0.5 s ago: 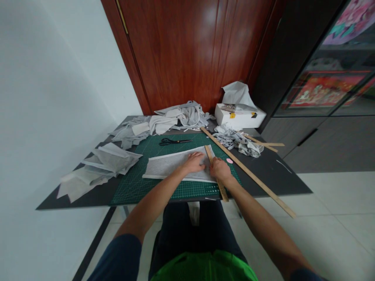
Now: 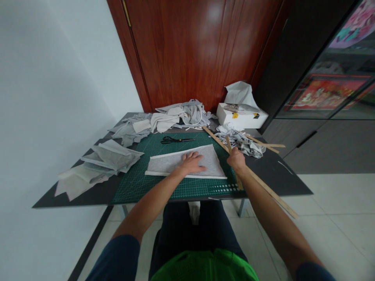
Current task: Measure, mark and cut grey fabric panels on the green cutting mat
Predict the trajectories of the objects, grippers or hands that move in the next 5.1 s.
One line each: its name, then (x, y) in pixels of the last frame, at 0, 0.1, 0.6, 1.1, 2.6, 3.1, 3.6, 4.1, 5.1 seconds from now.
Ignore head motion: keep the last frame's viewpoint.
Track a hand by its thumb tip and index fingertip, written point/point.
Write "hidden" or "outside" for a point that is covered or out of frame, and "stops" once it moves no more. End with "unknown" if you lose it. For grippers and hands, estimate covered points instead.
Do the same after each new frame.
grey fabric panel with white edges: (183, 164) (183, 164) (179, 163) (184, 161) (183, 162) (181, 161) (186, 149) (186, 143) (184, 149)
black scissors: (175, 140) (175, 140) (175, 140) (177, 141) (198, 152) (205, 150) (206, 150) (202, 150) (182, 164)
left hand: (206, 169)/(203, 157) (206, 168)/(202, 156) (195, 151)/(195, 149) (181, 143)/(184, 142) (199, 143)/(200, 145) (189, 167)/(195, 160) (192, 153)/(195, 147) (188, 145)/(187, 142) (168, 163)/(172, 161)
right hand: (232, 158)/(231, 153) (233, 158)/(233, 153) (208, 155)/(206, 154) (198, 157)/(196, 156) (197, 161)/(196, 164) (198, 158)/(202, 158) (200, 157)/(203, 159) (199, 157)/(201, 159) (182, 169)/(184, 173)

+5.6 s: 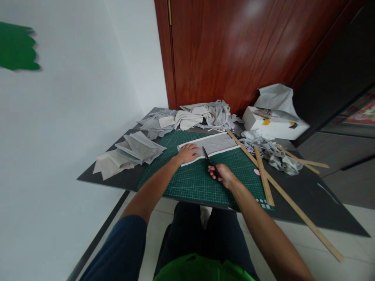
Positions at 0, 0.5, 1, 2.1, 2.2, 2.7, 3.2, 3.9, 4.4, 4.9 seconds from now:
black scissors: (209, 161) (205, 159) (202, 166) (205, 185) (204, 185) (199, 183) stops
left hand: (199, 155)/(200, 150) (194, 150)/(195, 146) (195, 167)/(193, 162) (183, 169)/(192, 163) stops
right hand: (208, 167)/(209, 171) (205, 165)/(205, 169) (203, 174)/(204, 179) (209, 193)/(215, 202) (208, 194)/(213, 203) (202, 190)/(206, 201) (202, 194)/(206, 203) (202, 197)/(206, 205) (201, 194)/(205, 203) (200, 194)/(204, 202)

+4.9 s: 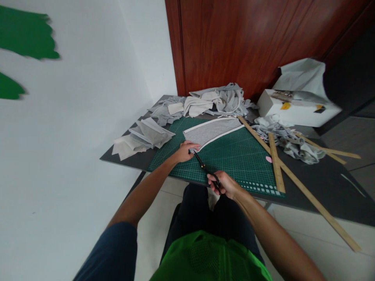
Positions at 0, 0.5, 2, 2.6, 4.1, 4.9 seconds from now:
black scissors: (203, 165) (202, 165) (201, 162) (200, 159) (196, 154) (194, 150)
left hand: (191, 155)/(200, 147) (191, 155)/(200, 147) (188, 150)/(190, 150) (189, 152)/(191, 153) stops
right hand: (206, 175)/(209, 183) (206, 174)/(208, 182) (203, 171)/(206, 178) (201, 166)/(204, 174) (198, 161)/(201, 168) (196, 158)/(199, 164)

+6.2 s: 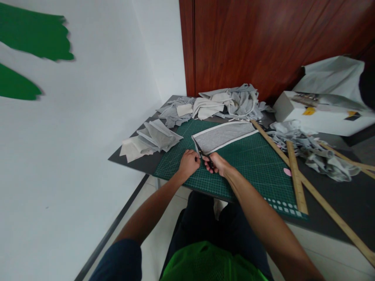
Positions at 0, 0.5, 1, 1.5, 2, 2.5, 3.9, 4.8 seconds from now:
grey fabric panel with white edges: (221, 136) (221, 136) (221, 136) (224, 134) (226, 142) (223, 143) stops
black scissors: (201, 153) (200, 153) (204, 155) (224, 142) (229, 142) (224, 148) (206, 163) (202, 159)
thin fabric offcut strip: (196, 148) (196, 147) (195, 148) (193, 151) (191, 155) stops
left hand: (196, 159)/(199, 160) (196, 159)/(199, 160) (194, 157)/(196, 157) (209, 148)/(215, 145) (221, 158)/(221, 161) (195, 151)/(197, 149) (189, 143)/(192, 141) (185, 143)/(192, 140)
right hand: (203, 159)/(206, 164) (202, 157)/(204, 161) (206, 163)/(210, 168) (220, 145)/(219, 151) (225, 145)/(224, 151) (221, 150)/(221, 155) (210, 167)/(213, 176) (206, 166)/(210, 173)

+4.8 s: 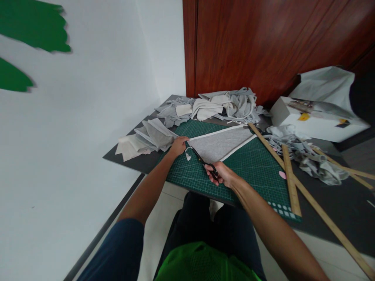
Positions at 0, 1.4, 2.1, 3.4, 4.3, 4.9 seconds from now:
black scissors: (201, 160) (198, 157) (198, 155) (221, 149) (207, 156) (200, 160)
left hand: (183, 144)/(191, 141) (182, 146)/(191, 141) (182, 147)/(190, 142) (192, 144)/(190, 144) (186, 146)/(191, 144) (184, 146)/(192, 144)
right hand: (204, 167)/(208, 174) (201, 163)/(204, 170) (200, 162)/(203, 168) (218, 153)/(220, 162) (211, 163)/(214, 170) (204, 167)/(207, 175)

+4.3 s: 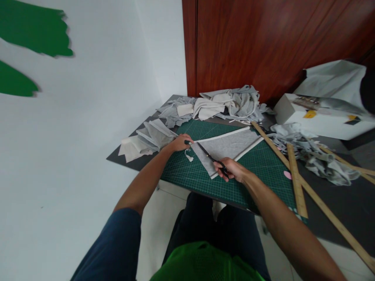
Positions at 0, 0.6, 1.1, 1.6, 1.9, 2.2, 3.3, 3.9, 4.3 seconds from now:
black scissors: (209, 156) (202, 161) (200, 159) (200, 160) (200, 159) (200, 160) (199, 157) (205, 159) (217, 155)
right hand: (213, 163)/(216, 170) (206, 167)/(209, 176) (204, 166)/(207, 176) (203, 167)/(206, 176) (203, 165)/(206, 174) (202, 165)/(206, 173) (201, 164)/(206, 170) (209, 165)/(214, 172) (218, 162)/(220, 168)

